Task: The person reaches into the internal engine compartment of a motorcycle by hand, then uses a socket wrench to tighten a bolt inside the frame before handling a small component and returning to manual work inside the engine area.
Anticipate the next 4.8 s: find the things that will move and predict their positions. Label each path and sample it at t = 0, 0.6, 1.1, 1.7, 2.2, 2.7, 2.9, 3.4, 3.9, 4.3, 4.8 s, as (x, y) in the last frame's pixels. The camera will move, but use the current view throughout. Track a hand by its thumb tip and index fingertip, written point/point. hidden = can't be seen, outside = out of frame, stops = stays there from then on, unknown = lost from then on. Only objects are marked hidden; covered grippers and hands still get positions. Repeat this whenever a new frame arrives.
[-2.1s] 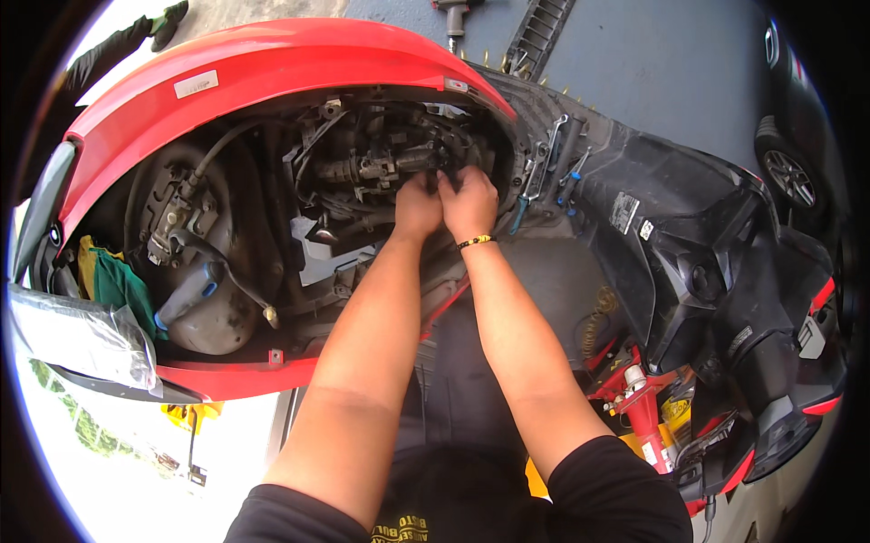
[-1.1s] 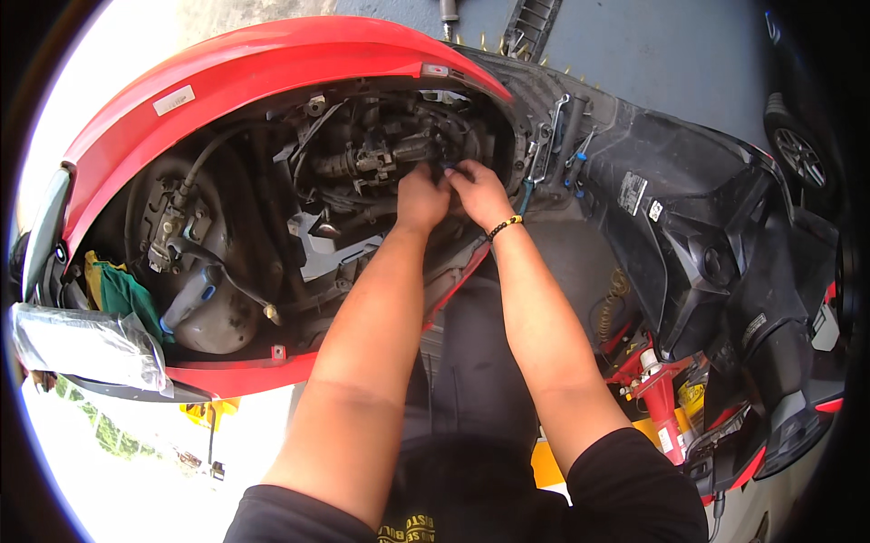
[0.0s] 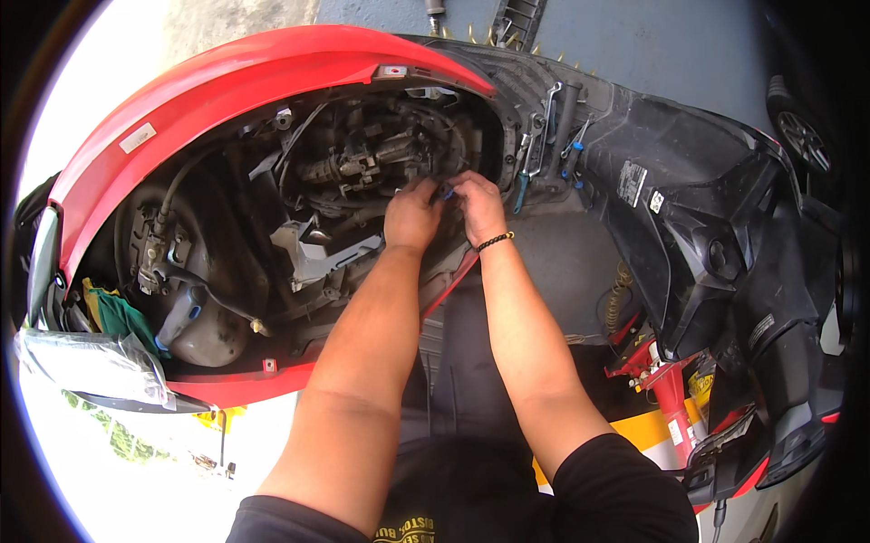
black hose connector with blue clip: (443, 193) (443, 191) (439, 186) (435, 172) (447, 181) (432, 181) (438, 173) (428, 171) (432, 167) (425, 169) (431, 173)
left hand: (441, 199)/(439, 183) (439, 199)/(434, 188) (440, 193)/(429, 189) (443, 191)/(433, 190) (459, 190)/(439, 189) (450, 185)/(430, 185) (447, 181)/(427, 177) (438, 176)/(422, 170) (436, 171)/(428, 168) (430, 176)/(420, 170) (432, 185)/(423, 184)
right hand: (459, 185)/(449, 183) (456, 187)/(446, 184) (454, 180)/(443, 179) (439, 167)/(453, 161) (456, 156)/(456, 152) (486, 192)/(480, 182) (453, 177)/(441, 185) (446, 172)/(434, 177) (447, 167)/(436, 177) (440, 171)/(424, 177) (440, 173)/(429, 183)

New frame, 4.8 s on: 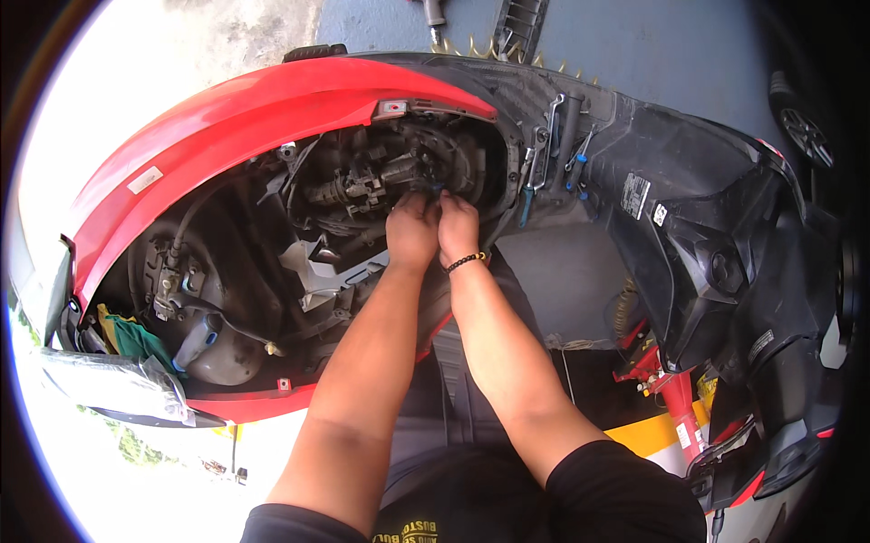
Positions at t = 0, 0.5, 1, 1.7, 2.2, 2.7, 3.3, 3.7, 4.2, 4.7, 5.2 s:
black hose connector with blue clip: (434, 191) (431, 192) (432, 198) (442, 181) (441, 181) (444, 181) (437, 181) (436, 184) (441, 186) (442, 181) (447, 177)
left hand: (434, 204)/(426, 203) (433, 203)/(426, 204) (437, 198)/(432, 196) (443, 185)/(437, 191) (444, 185)/(436, 184) (445, 186)/(435, 179) (440, 181)/(435, 178) (440, 184)/(435, 185) (442, 188)/(431, 185) (447, 186)/(437, 188) (448, 184)/(440, 184)
right hand: (442, 191)/(432, 202) (446, 190)/(436, 202) (442, 207)/(449, 184) (453, 184)/(453, 161) (459, 187)/(453, 159) (455, 187)/(461, 174) (440, 179)/(462, 177) (440, 179)/(462, 177) (454, 190)/(456, 161) (458, 189)/(455, 158) (464, 185)/(458, 159)

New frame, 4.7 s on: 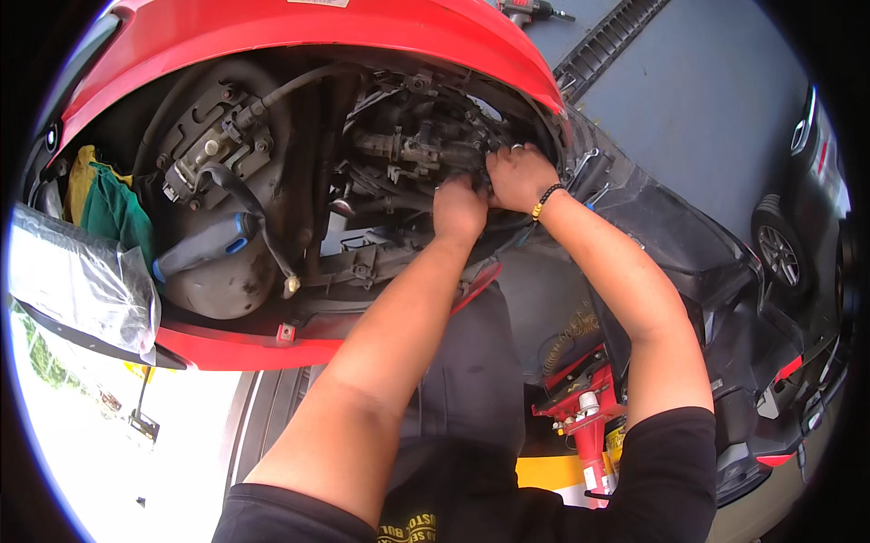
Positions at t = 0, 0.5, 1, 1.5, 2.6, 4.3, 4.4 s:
left hand: (485, 186)/(472, 184) (486, 185)/(476, 182) (492, 179)/(479, 177) (492, 181)/(464, 185) (500, 177)/(500, 191) (483, 174)/(467, 174) (483, 173)/(468, 173)
right hand: (492, 194)/(501, 165) (498, 192)/(503, 167) (496, 193)/(503, 167) (493, 189)/(500, 161) (503, 179)/(503, 162) (489, 178)/(491, 173) (489, 178)/(491, 173)

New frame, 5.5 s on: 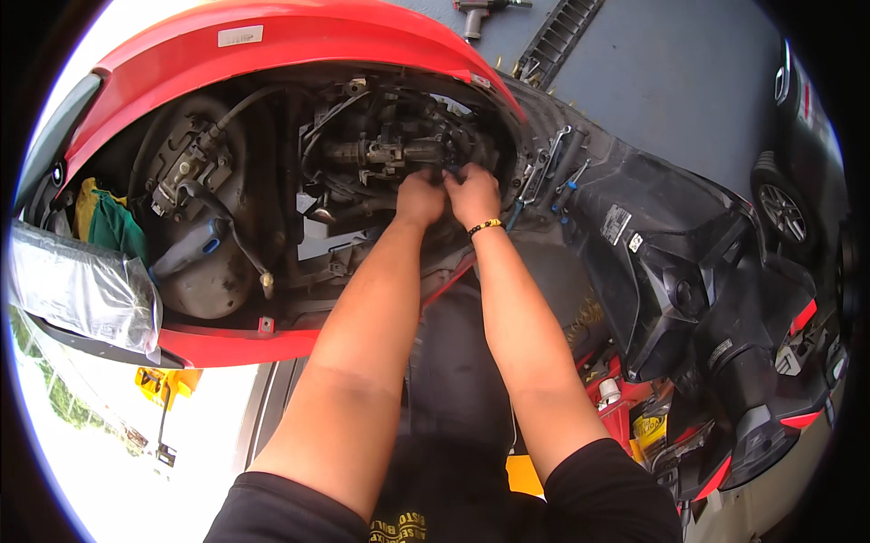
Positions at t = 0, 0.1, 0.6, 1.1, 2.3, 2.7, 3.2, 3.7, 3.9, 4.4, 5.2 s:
left hand: (446, 184)/(433, 176) (446, 181)/(434, 174) (448, 179)/(440, 177) (447, 175)/(438, 179) (448, 178)/(442, 182) (343, 168)/(334, 181) (351, 136)/(348, 166) (351, 131)/(355, 152) (351, 128)/(349, 150) (354, 138)/(350, 156) (347, 134)/(340, 154)
right hand: (447, 171)/(461, 176) (445, 171)/(459, 177) (444, 169)/(462, 174) (444, 170)/(462, 174) (449, 174)/(463, 175) (421, 179)/(423, 137) (404, 153)/(389, 118) (357, 144)/(370, 138) stops

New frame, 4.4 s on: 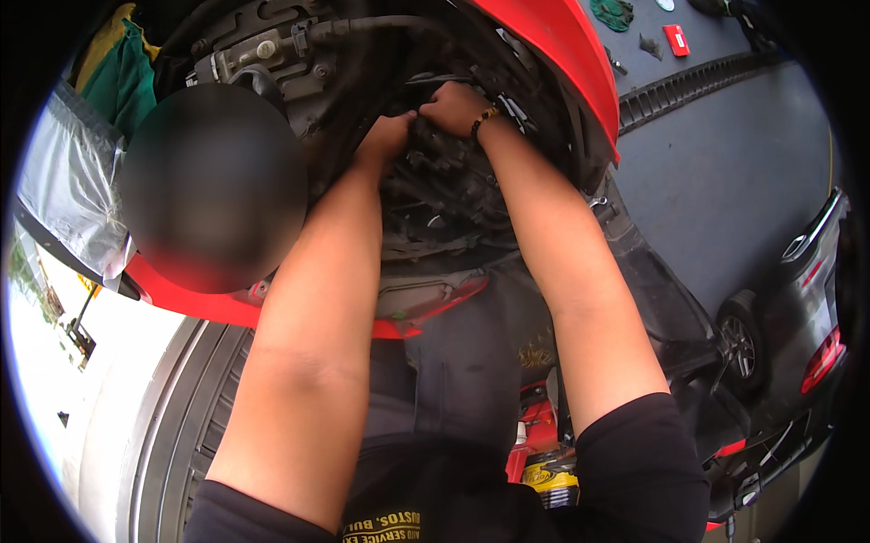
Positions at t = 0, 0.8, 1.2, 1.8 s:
left hand: (416, 110)/(398, 123) (412, 102)/(392, 117) (406, 106)/(378, 119) (406, 101)/(376, 114)

